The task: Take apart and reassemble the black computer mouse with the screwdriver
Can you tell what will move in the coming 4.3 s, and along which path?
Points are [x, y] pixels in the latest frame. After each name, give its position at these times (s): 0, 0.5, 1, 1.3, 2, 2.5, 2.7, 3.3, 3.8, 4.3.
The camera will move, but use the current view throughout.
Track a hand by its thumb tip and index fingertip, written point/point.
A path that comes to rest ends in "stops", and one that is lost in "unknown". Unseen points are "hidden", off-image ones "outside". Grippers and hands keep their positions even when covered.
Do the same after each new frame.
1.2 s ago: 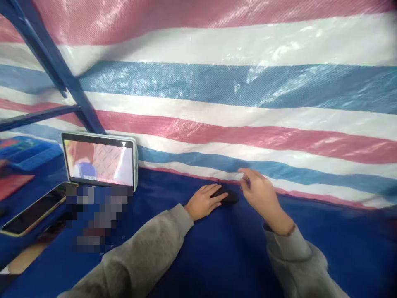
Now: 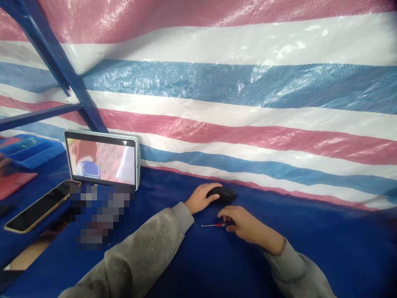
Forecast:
black computer mouse body: [222, 195] [223, 201] [223, 202] [223, 202] [224, 201] [223, 202] [223, 204] [221, 205] stops
left hand: [220, 196]/[223, 186] [219, 194]/[223, 189] [218, 197]/[221, 195] [218, 197]/[220, 197] [217, 196]/[218, 198] [221, 210]/[224, 189] [219, 210]/[223, 189] [215, 191]/[219, 183] [211, 189]/[213, 181] [219, 204]/[223, 199]
right hand: [231, 227]/[219, 223] [225, 206]/[225, 190] [224, 206]/[225, 192] [225, 206]/[225, 192] [224, 206]/[225, 192] [225, 207]/[225, 192] [226, 208]/[226, 193] [235, 195]/[237, 183] [233, 198]/[230, 188] [237, 198]/[232, 191]

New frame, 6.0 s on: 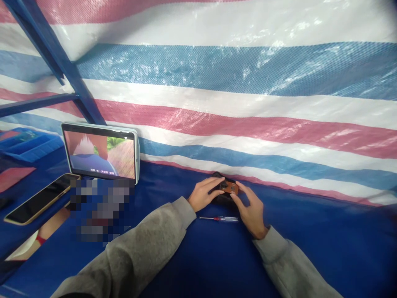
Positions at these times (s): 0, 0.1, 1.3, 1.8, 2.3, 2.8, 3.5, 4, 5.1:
black mouse top cover: [225, 177] [225, 177] [225, 177] [225, 177] [225, 177] [227, 184] [235, 179] [230, 188] [226, 196]
small mouse circuit board: [228, 187] [228, 189] [228, 187] [228, 194] [225, 198] [224, 198] [225, 199] [225, 199] hidden
left hand: [223, 192]/[225, 179] [224, 193]/[225, 182] [224, 194]/[225, 180] [223, 197]/[225, 189] [221, 198]/[221, 193] [221, 197]/[222, 192] [223, 197]/[223, 188] [223, 198]/[224, 178] [220, 207]/[226, 180]
right hand: [234, 195]/[235, 183] [234, 194]/[234, 188] [232, 196]/[233, 185] [238, 195]/[236, 206] [244, 193]/[237, 195] [244, 191]/[238, 191] [246, 183]/[246, 182] [242, 186]/[240, 181] [230, 204]/[222, 188]

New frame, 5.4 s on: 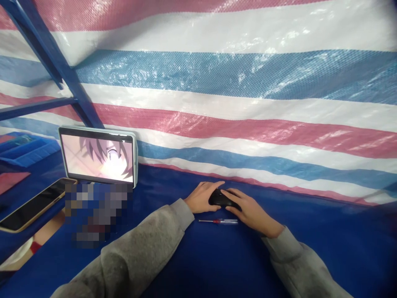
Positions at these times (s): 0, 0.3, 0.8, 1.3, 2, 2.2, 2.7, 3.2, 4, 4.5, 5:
small screwdriver with clear and red handle: [219, 221] [219, 221] [219, 221] [221, 220] [229, 175] [229, 175] [230, 176] [231, 176] [251, 179] [243, 179] [242, 185]
left hand: [220, 209]/[226, 183] [222, 206]/[224, 182] [221, 201]/[226, 191] [220, 198]/[227, 190] [211, 181]/[215, 179] [215, 185]/[216, 180] [214, 183]/[214, 184] [216, 185]/[216, 186] [224, 204]/[228, 191] stops
right hand: [229, 206]/[222, 191] [233, 206]/[225, 187] [236, 192]/[234, 190] [237, 225]/[235, 221] [241, 167]/[239, 167] [242, 169]/[241, 168] [241, 171]/[240, 170] [241, 169]/[240, 171] [252, 169]/[256, 175] [245, 171]/[248, 179] [246, 176]/[247, 182]

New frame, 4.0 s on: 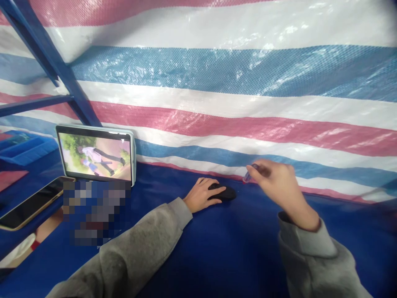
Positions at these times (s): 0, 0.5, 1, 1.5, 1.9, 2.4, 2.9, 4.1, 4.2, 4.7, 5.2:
small screwdriver with clear and red handle: [247, 177] [240, 177] [239, 183] [242, 182] stops
right hand: [249, 167]/[253, 173] [242, 169]/[245, 177] [244, 174]/[245, 180] [243, 172]/[243, 175] [243, 173]/[240, 175] [242, 173]/[241, 174] [240, 173]/[241, 175] stops

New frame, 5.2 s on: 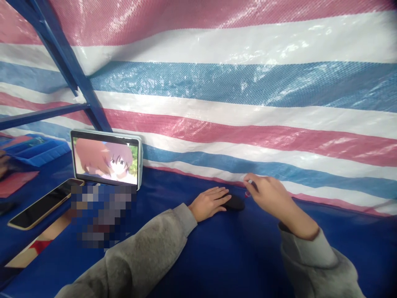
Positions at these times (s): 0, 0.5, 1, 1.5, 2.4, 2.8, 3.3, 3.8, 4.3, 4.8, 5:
right hand: [247, 181]/[245, 184] [244, 180]/[246, 183] [247, 183]/[245, 180] [244, 183]/[245, 185] [240, 182]/[243, 184] [250, 182]/[243, 177] [242, 182]/[239, 182] [244, 179]/[244, 183] [243, 179]/[243, 178] stops

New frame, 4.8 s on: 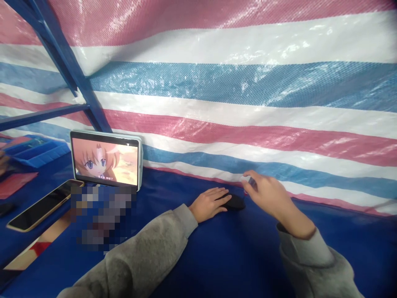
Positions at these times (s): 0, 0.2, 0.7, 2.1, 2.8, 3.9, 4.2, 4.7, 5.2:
black mouse top cover: hidden hidden hidden [226, 194] [229, 200] stops
small screwdriver with clear and red handle: [246, 190] [246, 189] [247, 190] [225, 224] [217, 223] stops
left hand: [228, 211]/[232, 197] [228, 211]/[232, 197] [228, 211]/[232, 197] [223, 193]/[224, 187] [222, 196]/[224, 192] [222, 198]/[224, 202] [221, 198]/[223, 200] [222, 197]/[225, 195] [224, 198]/[222, 200]
right hand: [245, 181]/[244, 177] [244, 179]/[244, 178] [246, 180]/[244, 175] [239, 225]/[229, 223] [231, 208]/[232, 194] stops

